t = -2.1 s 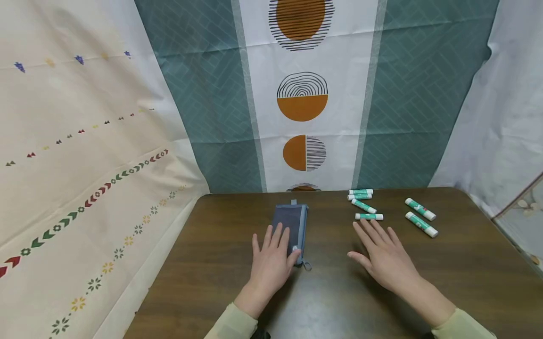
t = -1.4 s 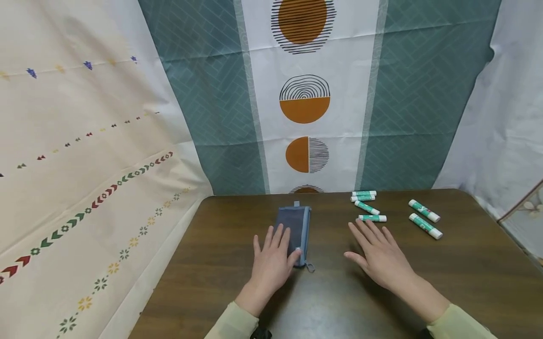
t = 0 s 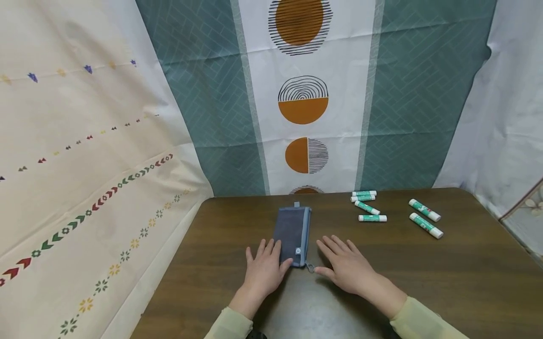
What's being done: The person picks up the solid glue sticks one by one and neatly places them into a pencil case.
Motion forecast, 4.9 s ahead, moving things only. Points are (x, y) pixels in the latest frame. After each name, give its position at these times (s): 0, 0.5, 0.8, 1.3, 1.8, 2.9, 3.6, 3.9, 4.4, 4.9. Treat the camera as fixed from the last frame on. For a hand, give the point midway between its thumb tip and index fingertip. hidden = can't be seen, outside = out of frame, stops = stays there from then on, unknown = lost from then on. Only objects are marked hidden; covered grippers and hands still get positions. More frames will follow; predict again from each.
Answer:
blue mesh pencil case: (292, 235) (294, 237) (301, 239) (305, 237) (305, 238) (303, 234) stops
left hand: (283, 253) (286, 257) (293, 258) (299, 258) (299, 250) (316, 247) (309, 250) stops
right hand: (315, 258) (309, 269) (314, 273) (322, 271) (330, 261) (370, 227) (381, 226) stops

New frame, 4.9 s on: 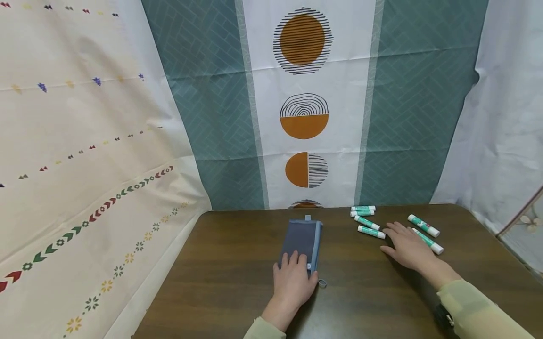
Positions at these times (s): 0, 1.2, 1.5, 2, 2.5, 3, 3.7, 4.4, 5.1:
green and white glue stick: (372, 232) (367, 234) (367, 234) (367, 235) (367, 235) (366, 235) (365, 235) (355, 236) (334, 242)
right hand: (382, 241) (377, 242) (378, 243) (378, 243) (377, 243) (377, 242) (375, 240) (365, 241) (342, 246)

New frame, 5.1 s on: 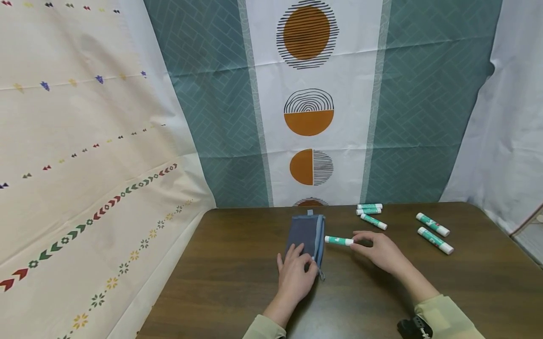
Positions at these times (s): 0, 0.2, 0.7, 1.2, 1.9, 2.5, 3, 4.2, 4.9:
green and white glue stick: (339, 241) (333, 245) (328, 251) (323, 254) (317, 254) (315, 255) hidden hidden hidden
right hand: (347, 245) (342, 248) (337, 254) (331, 257) (324, 257) (319, 257) (316, 258) (315, 259) (327, 242)

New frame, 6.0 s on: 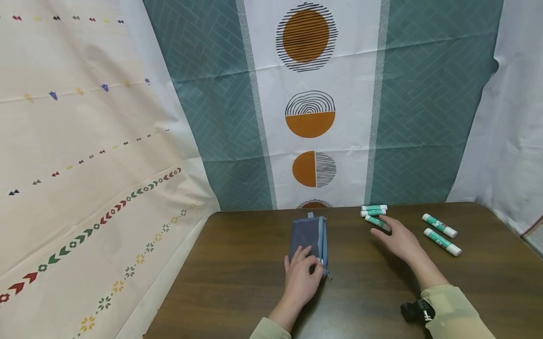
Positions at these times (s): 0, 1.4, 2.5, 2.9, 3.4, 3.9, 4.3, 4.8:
green and white glue stick: (377, 222) (378, 223) (377, 224) (373, 226) (364, 232) (349, 238) (339, 241) (330, 245)
right hand: (375, 223) (385, 226) (386, 230) (382, 231) (371, 236) (356, 241) (346, 245) (337, 249)

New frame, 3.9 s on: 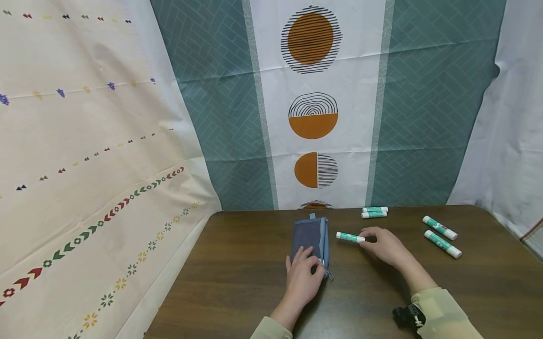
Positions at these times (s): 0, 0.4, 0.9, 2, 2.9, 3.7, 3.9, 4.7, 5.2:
green and white glue stick: (350, 238) (341, 242) (332, 246) (323, 250) (318, 251) (315, 252) (315, 252) hidden hidden
right hand: (358, 241) (347, 246) (338, 249) (327, 252) (326, 253) (321, 254) stops

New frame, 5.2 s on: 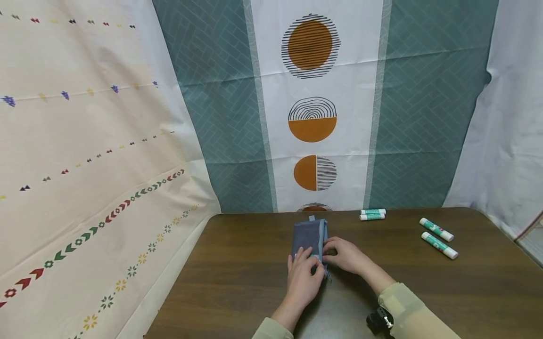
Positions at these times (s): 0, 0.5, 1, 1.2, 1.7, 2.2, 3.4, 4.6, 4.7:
right hand: (319, 258) (326, 248) (344, 236) (352, 232) (365, 225) (371, 220) (380, 219) (382, 226) (381, 226)

